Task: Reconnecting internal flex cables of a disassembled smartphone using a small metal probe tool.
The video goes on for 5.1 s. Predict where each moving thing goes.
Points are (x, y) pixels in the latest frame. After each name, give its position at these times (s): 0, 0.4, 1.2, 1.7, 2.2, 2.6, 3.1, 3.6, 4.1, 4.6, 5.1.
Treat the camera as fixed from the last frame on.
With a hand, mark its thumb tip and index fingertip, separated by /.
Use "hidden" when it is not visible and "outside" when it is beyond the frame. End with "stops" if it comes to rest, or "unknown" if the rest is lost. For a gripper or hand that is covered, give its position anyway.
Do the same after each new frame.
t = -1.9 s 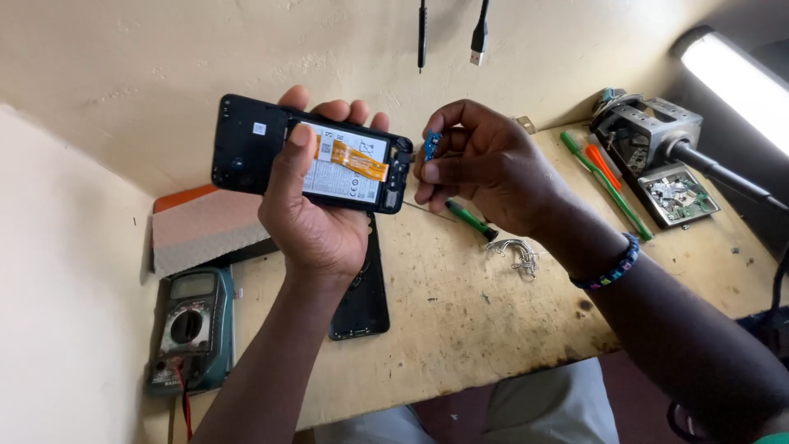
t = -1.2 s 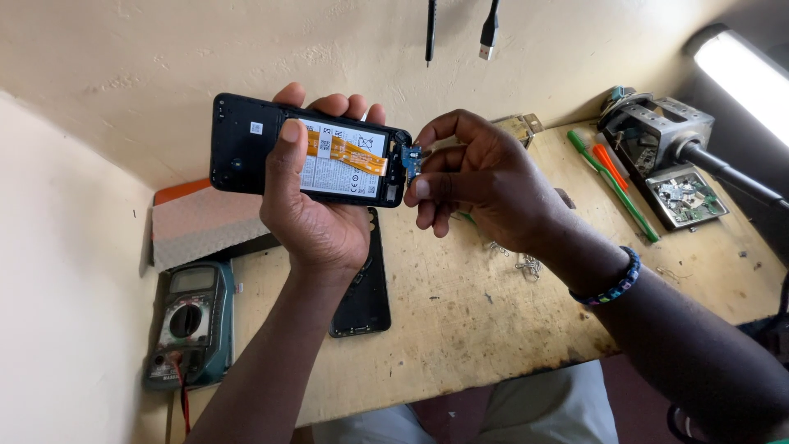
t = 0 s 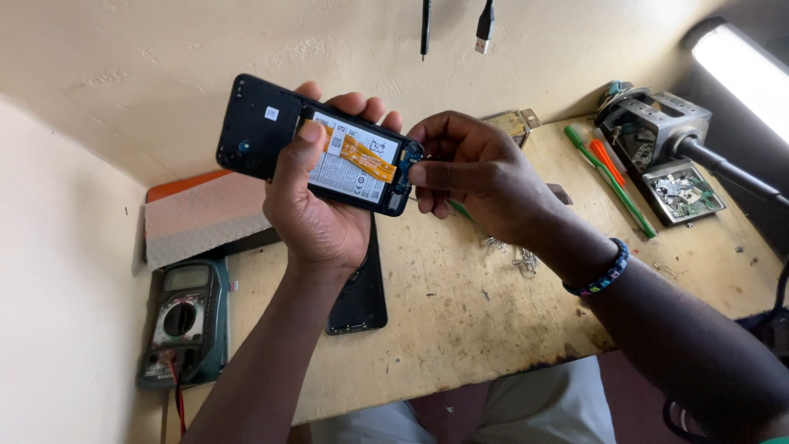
opened black smartphone: (318, 146) (317, 128) (314, 102) (328, 107) (339, 115) (350, 121) (344, 118) (344, 115) (351, 100) (357, 100) (360, 102)
small blue circuit board: (409, 164) (411, 164) (411, 169) (415, 170) (423, 177) (421, 184) (408, 191) (406, 191) (410, 182) (419, 183) (420, 187)
left hand: (315, 132)/(318, 92) (344, 146)/(333, 88) (400, 183)/(345, 64) (414, 180)/(370, 75) (410, 186)/(379, 89) (406, 182)/(395, 96) (385, 184)/(391, 96) (389, 187)/(410, 103) (407, 195)/(404, 97) (403, 202)/(400, 93) (403, 201)/(401, 94)
right hand: (412, 177)/(410, 150) (422, 171)/(412, 149) (421, 187)/(413, 160) (422, 173)/(428, 169) (446, 186)/(430, 178) (437, 177)/(436, 178) (426, 180)/(417, 175) (425, 180)/(427, 174) (416, 182)/(430, 164) (481, 148)/(456, 152) (451, 162)/(425, 168)

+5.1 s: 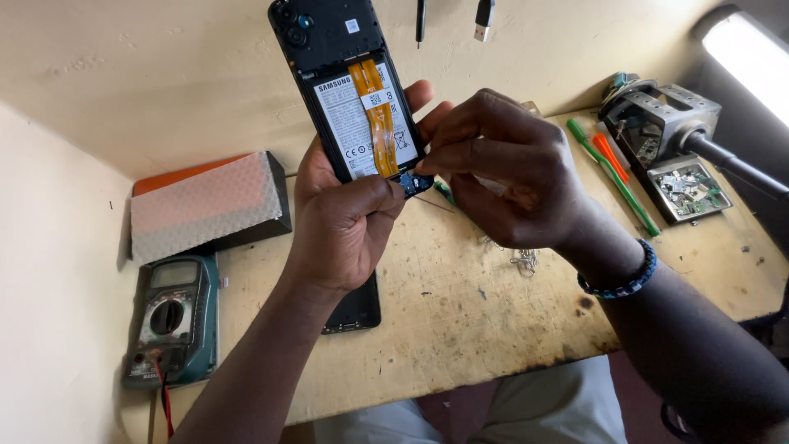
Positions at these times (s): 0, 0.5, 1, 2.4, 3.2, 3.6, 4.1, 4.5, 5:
opened black smartphone: (350, 92) (341, 87) (341, 87) (336, 89) (330, 87) (324, 85) (314, 80) (315, 81) (307, 79)
small blue circuit board: (414, 184) (412, 180) (413, 182) (408, 179) (407, 174) (399, 173) (390, 172) (391, 174) (377, 178)
left hand: (396, 199)/(395, 84) (396, 195)/(390, 82) (399, 198)/(394, 85) (403, 183)/(380, 75) (398, 181)/(381, 75) (395, 178)/(370, 70) (382, 185)/(365, 67) (379, 177)/(372, 74) (347, 133)/(353, 65)
right hand: (447, 158)/(419, 165) (427, 176)/(437, 156) (424, 165)/(422, 154) (411, 167)/(427, 153) (415, 184)/(408, 149) (414, 181)/(414, 168) (417, 179)/(408, 168) (415, 176)/(405, 161) (411, 172)/(399, 160)

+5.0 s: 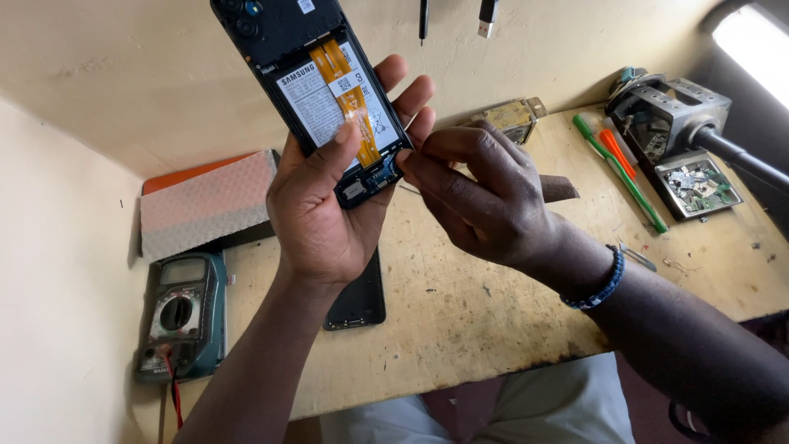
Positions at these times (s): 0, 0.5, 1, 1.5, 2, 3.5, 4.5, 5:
opened black smartphone: (312, 76) (314, 79) (317, 81) (331, 85) (338, 86) (343, 87) stops
small blue circuit board: (382, 175) (394, 164) (404, 166) (411, 172) (414, 172) (409, 181) stops
left hand: (352, 131)/(358, 62) (396, 173)/(367, 72) (400, 177)/(372, 68) (411, 184)/(384, 73) (412, 185)/(388, 71) (400, 197)/(393, 80) (409, 187)/(390, 77) (413, 195)/(400, 81)
right hand: (416, 169)/(404, 157) (422, 173)/(415, 176) (422, 159)/(420, 177) (420, 171)/(432, 177) (420, 170)/(433, 181) (420, 174)/(426, 155) (433, 158)/(419, 145) (419, 175)/(427, 154)

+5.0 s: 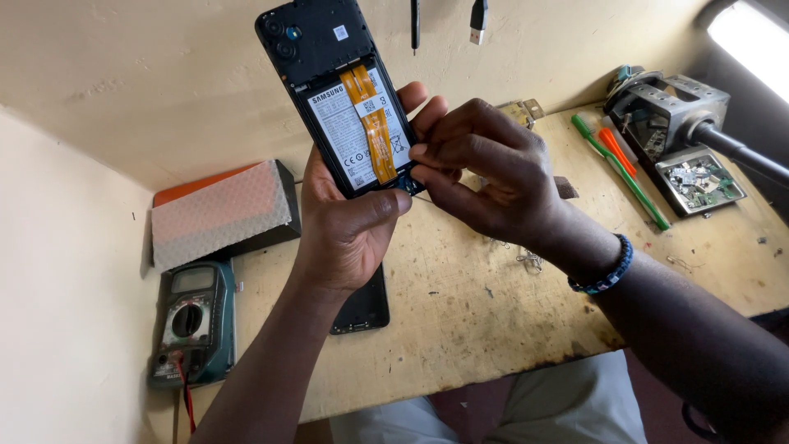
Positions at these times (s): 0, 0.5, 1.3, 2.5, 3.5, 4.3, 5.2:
opened black smartphone: (339, 97) (340, 97) (338, 96) (335, 98) (333, 99) (333, 98) (320, 95)
small blue circuit board: (408, 184) (406, 181) (405, 181) (406, 177) (403, 179) (404, 176) (394, 174)
left hand: (408, 199)/(392, 89) (407, 187)/(384, 83) (402, 189)/(377, 81) (401, 179)/(372, 80) (399, 186)/(371, 75) (400, 190)/(379, 85) (391, 181)/(360, 75)
right hand: (413, 179)/(420, 159) (414, 173)/(423, 159) (413, 169)/(424, 159) (410, 170)/(420, 156) (409, 167)/(415, 153) (407, 165)/(411, 144) (415, 172)/(404, 165)

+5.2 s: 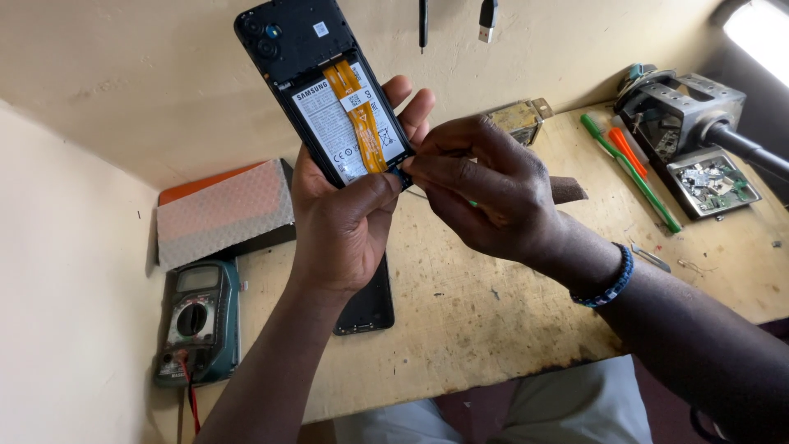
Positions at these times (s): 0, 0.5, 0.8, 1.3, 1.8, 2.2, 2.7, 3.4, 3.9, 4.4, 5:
opened black smartphone: (327, 95) (323, 94) (315, 94) (316, 93) (320, 95) (319, 96) (312, 92) (310, 89) (314, 91) (320, 91) (326, 92)
small blue circuit board: (401, 175) (396, 175) (390, 172) (394, 171) (396, 173) (392, 175) (386, 171) (385, 174) (384, 179) (394, 176) (391, 178)
left hand: (397, 182)/(367, 74) (398, 178)/(359, 75) (393, 172)/(350, 78) (387, 178)/(359, 78) (394, 180)/(359, 78) (389, 183)/(360, 80) (386, 180)/(344, 72) (379, 184)/(355, 73) (368, 179)/(364, 75) (387, 169)/(372, 81) (385, 183)/(379, 83)
right hand: (422, 174)/(411, 166) (422, 173)/(408, 165) (414, 177)/(399, 162) (416, 171)/(407, 158) (416, 176)/(405, 159) (420, 175)/(404, 160) (406, 177)/(393, 159) (414, 171)/(396, 159) (416, 180)/(402, 161) (410, 185)/(409, 172) (411, 185)/(402, 176)

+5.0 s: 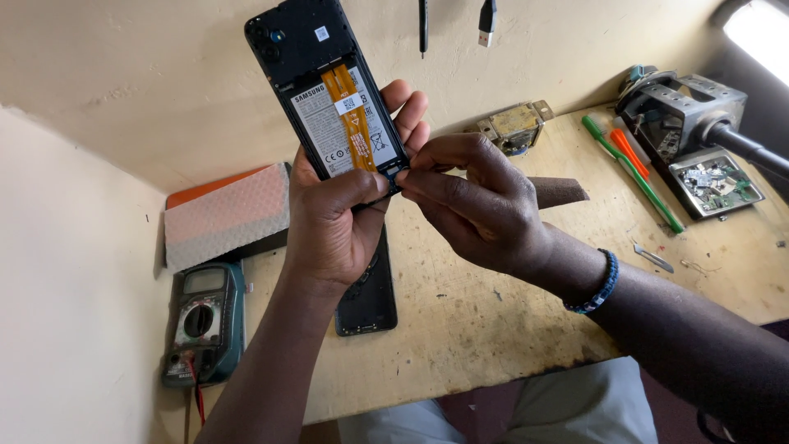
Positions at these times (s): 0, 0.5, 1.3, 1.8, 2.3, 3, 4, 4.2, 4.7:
opened black smartphone: (328, 97) (331, 98) (325, 90) (324, 91) (312, 90) (317, 93) stops
left hand: (387, 185)/(380, 88) (388, 185)/(382, 90) (399, 176)/(379, 85) (394, 179)/(367, 88) (382, 179)/(356, 84) (382, 185)/(361, 88) stops
right hand: (411, 187)/(403, 179) (422, 185)/(406, 186) (409, 191)/(402, 188) (403, 187)/(397, 184) (439, 177)/(432, 189) (443, 196)/(441, 198) (443, 206)/(439, 199) (441, 199)/(447, 199) (455, 133)/(454, 122)

